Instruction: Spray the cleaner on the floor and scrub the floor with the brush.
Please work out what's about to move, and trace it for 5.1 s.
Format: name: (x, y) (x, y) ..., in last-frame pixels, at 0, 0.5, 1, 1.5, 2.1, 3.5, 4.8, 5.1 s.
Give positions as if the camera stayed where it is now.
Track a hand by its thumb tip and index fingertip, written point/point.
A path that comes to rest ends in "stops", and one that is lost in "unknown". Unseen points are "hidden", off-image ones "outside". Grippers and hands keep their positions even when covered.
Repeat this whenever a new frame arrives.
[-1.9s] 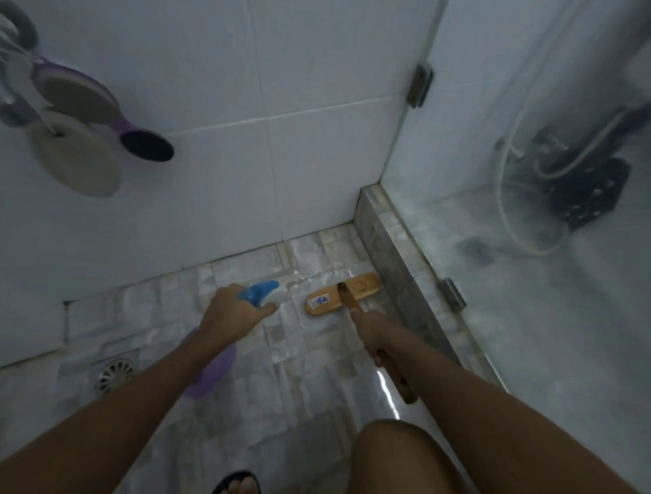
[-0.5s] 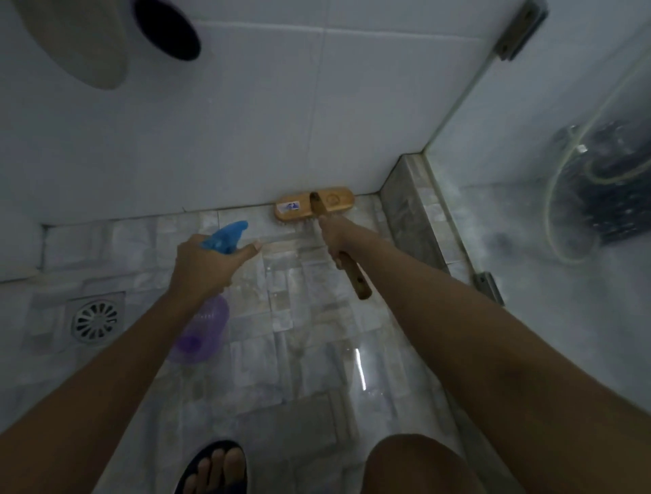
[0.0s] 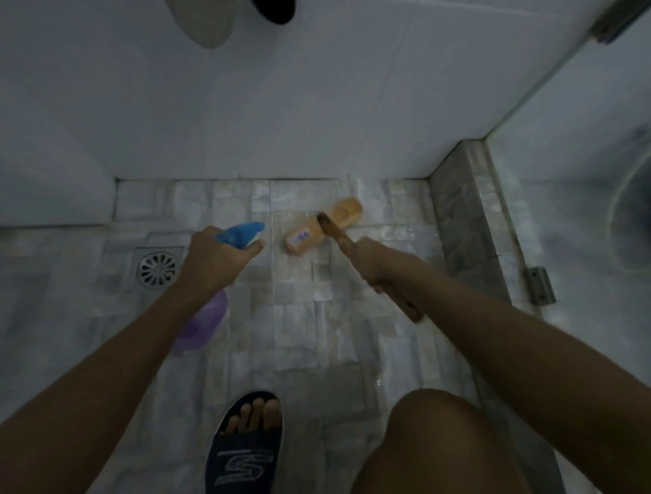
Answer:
purple spray bottle with blue nozzle: (210, 298) (184, 302) (166, 294) (174, 308) (307, 269) (332, 249) (318, 248) (308, 251)
wooden long-handled scrub brush: (341, 238) (344, 261) (330, 269) (275, 221) (429, 282) (418, 260) (415, 209) (427, 272)
left hand: (262, 241)/(239, 250) (236, 239)/(216, 255) (203, 225)/(189, 245) (211, 236)/(192, 250) (366, 225)/(341, 234) (406, 216)/(381, 206) (378, 211)/(348, 216) (366, 209)/(343, 218)
right hand: (342, 241)/(351, 256) (344, 264)/(361, 282) (331, 276)/(353, 290) (275, 223)/(290, 239) (427, 287)/(429, 310) (417, 262)/(406, 279) (403, 228)/(410, 232) (430, 270)/(428, 298)

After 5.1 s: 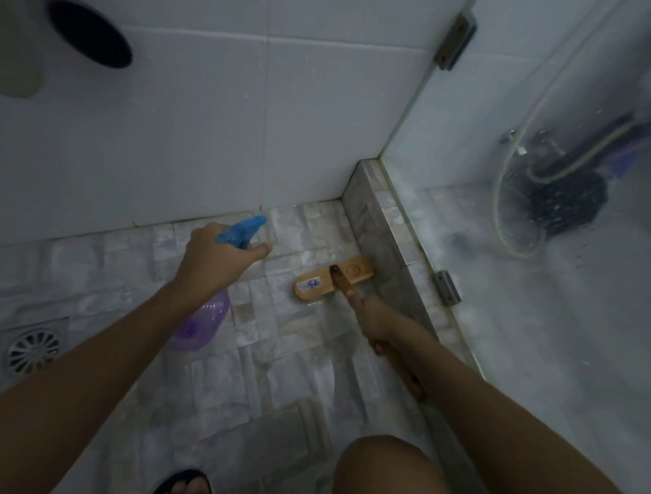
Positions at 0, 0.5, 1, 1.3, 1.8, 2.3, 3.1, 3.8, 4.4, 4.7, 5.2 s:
purple spray bottle with blue nozzle: (210, 299) (218, 294) (185, 307) (156, 302) (98, 337) (38, 383) outside (227, 317) (243, 311) (242, 299) (231, 294)
wooden long-handled scrub brush: (349, 292) (330, 242) (315, 218) (329, 294) (273, 262) (156, 262) (78, 296) (346, 286) (338, 268) (344, 277) (349, 300)
left hand: (269, 243)/(245, 257) (278, 237)/(254, 245) (250, 251)/(221, 251) (215, 238)/(193, 248) (154, 258)/(133, 276) (95, 287)/(70, 313) outside (285, 269)/(274, 271) (301, 259)/(278, 266) (298, 248)/(272, 259) (289, 232)/(269, 244)
right hand: (350, 291)/(355, 318) (331, 249)/(336, 263) (317, 265)/(326, 235) (329, 295)/(339, 319) (266, 264)/(284, 276) (152, 262)/(182, 272) (73, 298)/(113, 308) (346, 286)/(353, 315) (343, 276)/(341, 283) (345, 277)/(346, 295) (350, 301)/(360, 330)

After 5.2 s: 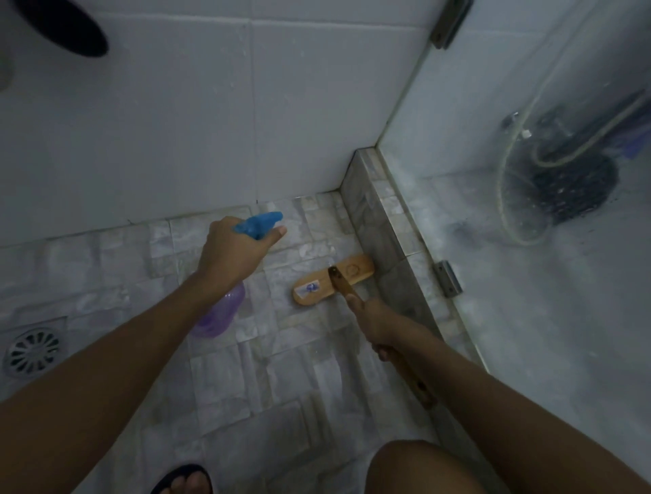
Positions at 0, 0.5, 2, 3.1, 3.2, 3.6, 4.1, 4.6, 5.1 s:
purple spray bottle with blue nozzle: (226, 290) (206, 292) outside outside hidden outside hidden hidden hidden
wooden long-handled scrub brush: (348, 293) (318, 219) (65, 304) outside outside outside outside outside outside
left hand: (283, 226)/(264, 238) (263, 226)/(235, 250) outside outside outside outside unknown
right hand: (349, 294)/(359, 323) (317, 268)/(323, 233) (54, 309)/(113, 308) outside/(38, 402) outside/(42, 404) outside outside outside outside

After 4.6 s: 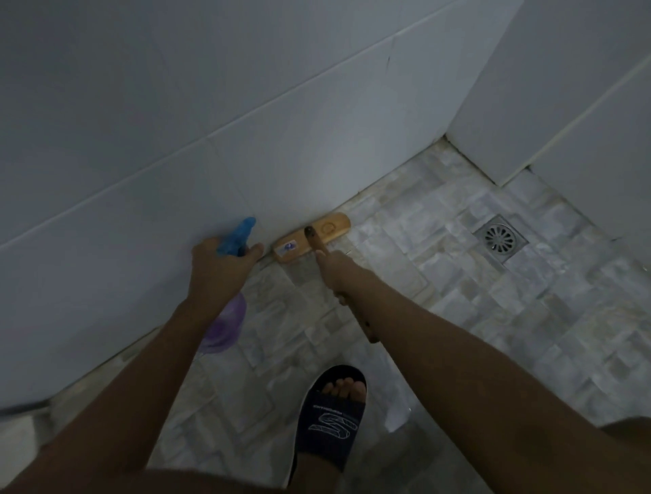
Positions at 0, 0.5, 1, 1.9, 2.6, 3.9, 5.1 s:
purple spray bottle with blue nozzle: (225, 301) (238, 291) (260, 283) (320, 262) (359, 225) (373, 240) (343, 271)
wooden long-handled scrub brush: (321, 251) (310, 257) (408, 200) (440, 243) (443, 213) (461, 225) (461, 259)
left hand: (260, 244)/(248, 259) (269, 240)/(258, 254) (297, 232)/(285, 246) (373, 227)/(354, 233) (407, 182)/(381, 197) (428, 210)/(404, 215) (404, 233)/(378, 240)
right hand: (329, 260)/(330, 263) (325, 270)/(325, 271) (408, 200)/(408, 212) (440, 243)/(439, 263) (444, 209)/(441, 230) (463, 223)/(457, 242) (462, 257)/(457, 283)

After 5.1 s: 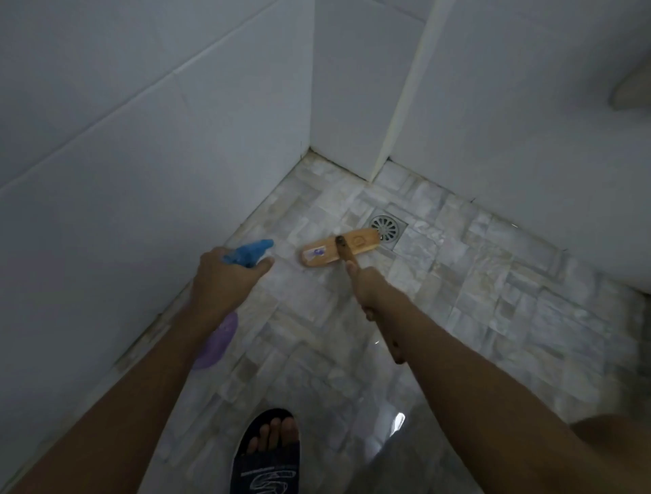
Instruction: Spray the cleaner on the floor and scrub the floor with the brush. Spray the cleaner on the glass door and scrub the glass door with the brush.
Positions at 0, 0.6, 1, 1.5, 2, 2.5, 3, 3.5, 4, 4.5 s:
purple spray bottle with blue nozzle: (222, 318) (301, 292) (306, 281) (298, 281) (298, 244) outside hidden hidden hidden hidden
wooden long-handled scrub brush: (349, 261) (410, 274) (401, 299) (385, 244) (413, 232) outside hidden hidden hidden hidden
left hand: (275, 257)/(252, 273) (359, 244)/(328, 250) (358, 234)/(334, 244) (356, 235)/(330, 248) (356, 200)/(334, 212) outside unknown
right hand: (347, 258)/(355, 284) (410, 271)/(405, 296) (403, 298)/(401, 323) (387, 245)/(382, 251) (415, 239)/(401, 270) outside unknown

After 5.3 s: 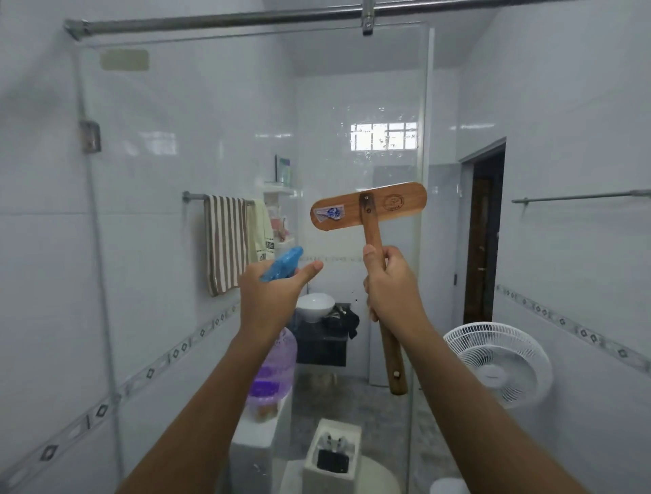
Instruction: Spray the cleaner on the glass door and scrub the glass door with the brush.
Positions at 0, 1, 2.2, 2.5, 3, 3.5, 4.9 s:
purple spray bottle with blue nozzle: (273, 342) (266, 354) (253, 359) (239, 353) (187, 352) (145, 353) (109, 362)
wooden long-handled scrub brush: (372, 231) (354, 313) (350, 243) (315, 253) (291, 237) (256, 232) (215, 258)
left hand: (315, 258)/(301, 270) (286, 271)/(279, 274) (275, 276)/(267, 280) (255, 273)/(251, 278) (223, 271)/(212, 279) (187, 263)/(176, 277) (140, 276)/(130, 288)
right hand: (369, 243)/(364, 255) (347, 333)/(343, 336) (343, 253)/(336, 268) (311, 264)/(307, 278) (288, 244)/(285, 258) (249, 237)/(247, 254) (207, 266)/(204, 283)

